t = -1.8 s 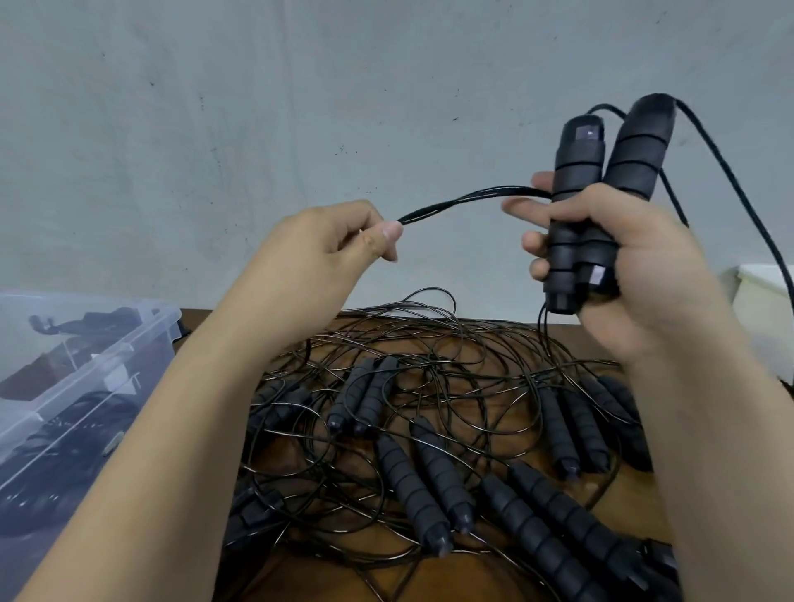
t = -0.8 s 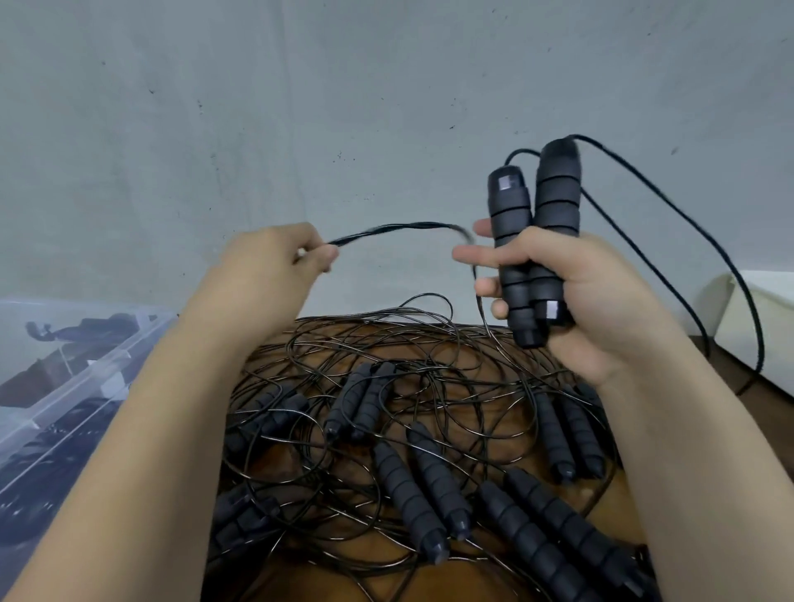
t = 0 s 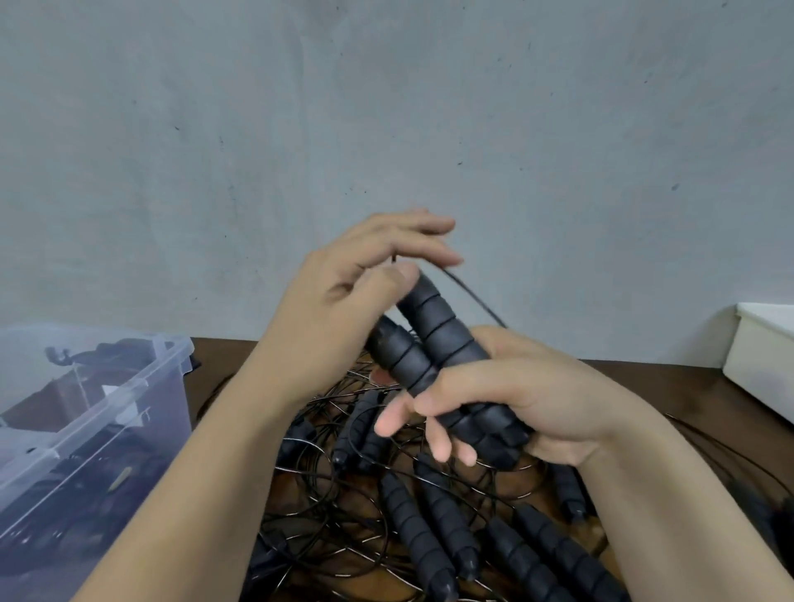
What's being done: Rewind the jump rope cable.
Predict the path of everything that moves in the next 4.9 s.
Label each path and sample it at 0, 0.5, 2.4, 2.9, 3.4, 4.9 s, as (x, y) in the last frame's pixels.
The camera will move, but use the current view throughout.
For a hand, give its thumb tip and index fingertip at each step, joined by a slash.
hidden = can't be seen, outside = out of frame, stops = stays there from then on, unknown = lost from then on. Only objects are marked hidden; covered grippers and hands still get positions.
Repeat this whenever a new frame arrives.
black jump rope with foam handles: (440, 366) (464, 363) (415, 350) (437, 287) (458, 282) (511, 252)
left hand: (399, 273)/(443, 270) (399, 238)/(393, 291) unknown
right hand: (420, 406)/(399, 420) (452, 400)/(403, 385) (438, 328)/(403, 376) (436, 301)/(449, 303) (475, 266)/(483, 272) (524, 277)/(536, 257)

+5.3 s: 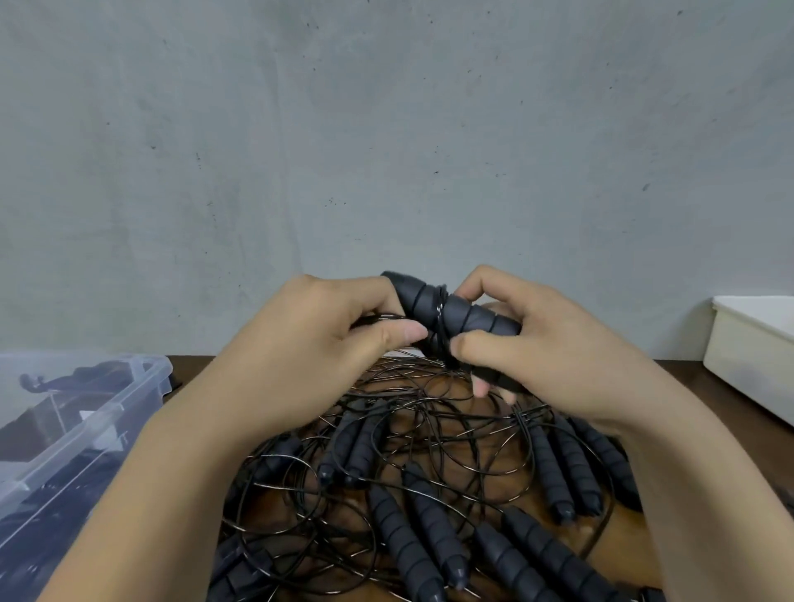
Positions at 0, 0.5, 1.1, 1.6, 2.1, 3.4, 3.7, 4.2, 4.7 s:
black jump rope with foam handles: (444, 323) (437, 404) (484, 224) (425, 340) (426, 295) (415, 405) (425, 338) (481, 227) (427, 312)
left hand: (424, 326)/(403, 344) (415, 345)/(374, 326) (437, 302)/(446, 330) (419, 290)/(406, 316) (373, 333)/(361, 358) (415, 355)/(386, 330) (391, 314)/(375, 346) (469, 324)/(443, 370) (429, 316)/(399, 329)
right hand: (457, 345)/(455, 329) (454, 419)/(441, 408) (491, 269)/(484, 236) (450, 363)/(438, 322) (480, 332)/(461, 282) (466, 399)/(426, 359) (488, 343)/(447, 304) (512, 244)/(526, 218) (449, 320)/(441, 301)

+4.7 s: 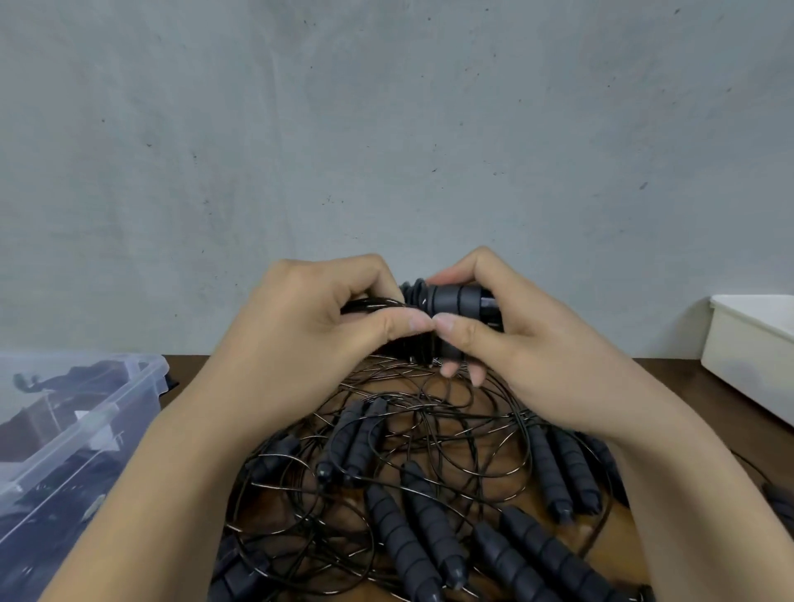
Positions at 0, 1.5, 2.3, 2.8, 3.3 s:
black jump rope with foam handles: (424, 310) (446, 273) (402, 378) (433, 254) (390, 307)
left hand: (427, 315)/(396, 328) (453, 333)/(434, 349) (402, 296)/(399, 314) (438, 303)/(446, 345) (416, 276)/(431, 306)
right hand: (447, 319)/(439, 300) (477, 276)/(475, 255) (447, 332)/(425, 324) (485, 253)/(484, 230) (439, 349)/(440, 326)

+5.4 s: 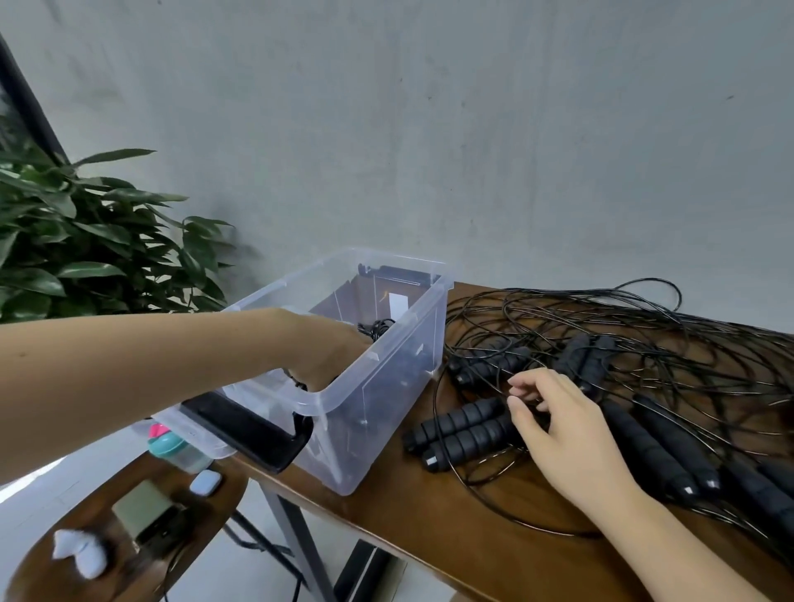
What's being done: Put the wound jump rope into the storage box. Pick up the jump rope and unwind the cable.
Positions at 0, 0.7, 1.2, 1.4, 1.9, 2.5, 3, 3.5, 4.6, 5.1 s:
black jump rope with foam handles: (759, 496) (759, 496) (759, 496) (759, 496) (759, 496) (759, 496) (759, 496) outside (757, 437) (756, 467)
right hand: (515, 403)/(510, 385) (517, 405)/(511, 389) (513, 408)/(509, 391) (513, 408)/(509, 395) (515, 406)/(510, 391) (594, 369)/(590, 358) outside outside (775, 401)/(742, 392) (731, 406)/(737, 428)

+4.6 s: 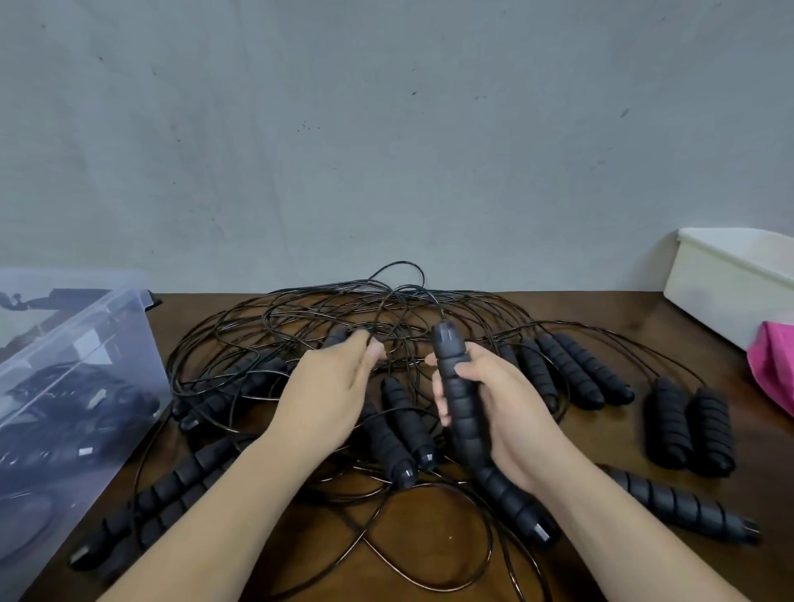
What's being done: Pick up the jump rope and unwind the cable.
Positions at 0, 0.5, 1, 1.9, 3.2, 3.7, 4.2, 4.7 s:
black jump rope with foam handles: (462, 395) (464, 422) (480, 421) (471, 418) (468, 441) (515, 408) (465, 441) (521, 400)
left hand: (377, 341)/(378, 361) (421, 389)/(404, 404) (431, 401)/(413, 409) (398, 389)/(411, 383) (415, 401)/(417, 412) (389, 359)/(373, 378) (404, 386)/(410, 395) (363, 346)/(347, 364)
right hand: (450, 368)/(430, 365) (427, 380)/(433, 400) (432, 382)/(441, 407) (421, 390)/(428, 387) (423, 385)/(424, 382) (512, 316)/(507, 331) (422, 385)/(424, 380) (513, 315)/(516, 331)

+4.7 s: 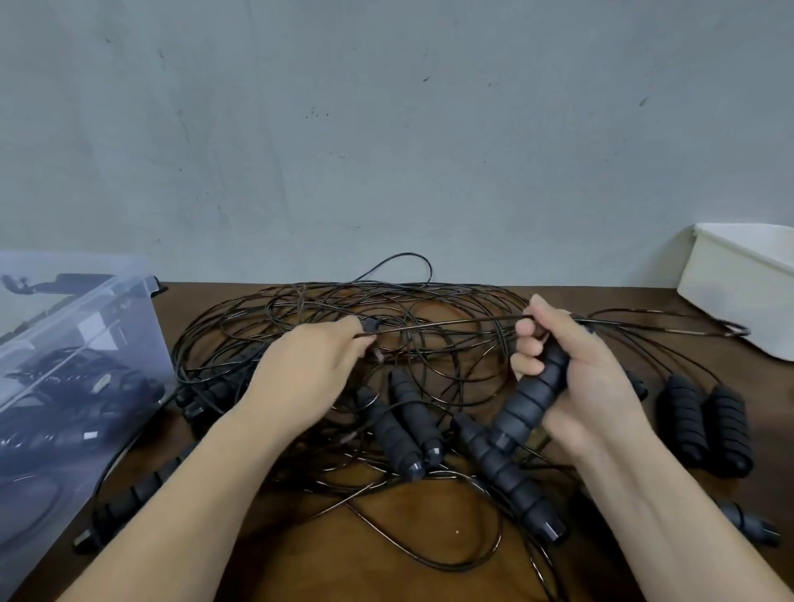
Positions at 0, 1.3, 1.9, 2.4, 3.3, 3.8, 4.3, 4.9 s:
black jump rope with foam handles: (531, 395) (521, 397) (474, 431) (500, 411) (517, 405) (468, 437) (523, 403) (471, 432)
left hand: (371, 335)/(354, 353) (378, 330)/(353, 346) (427, 354)/(416, 353) (385, 335)/(367, 360) (370, 345)/(365, 361) (418, 369)/(407, 383) (370, 327)/(359, 341) (416, 369)/(394, 373)
right hand: (527, 305)/(529, 322) (516, 311)/(514, 324) (446, 357)/(446, 375) (484, 331)/(476, 333) (518, 310)/(507, 324) (440, 362)/(441, 378) (510, 317)/(509, 328) (440, 357)/(441, 373)

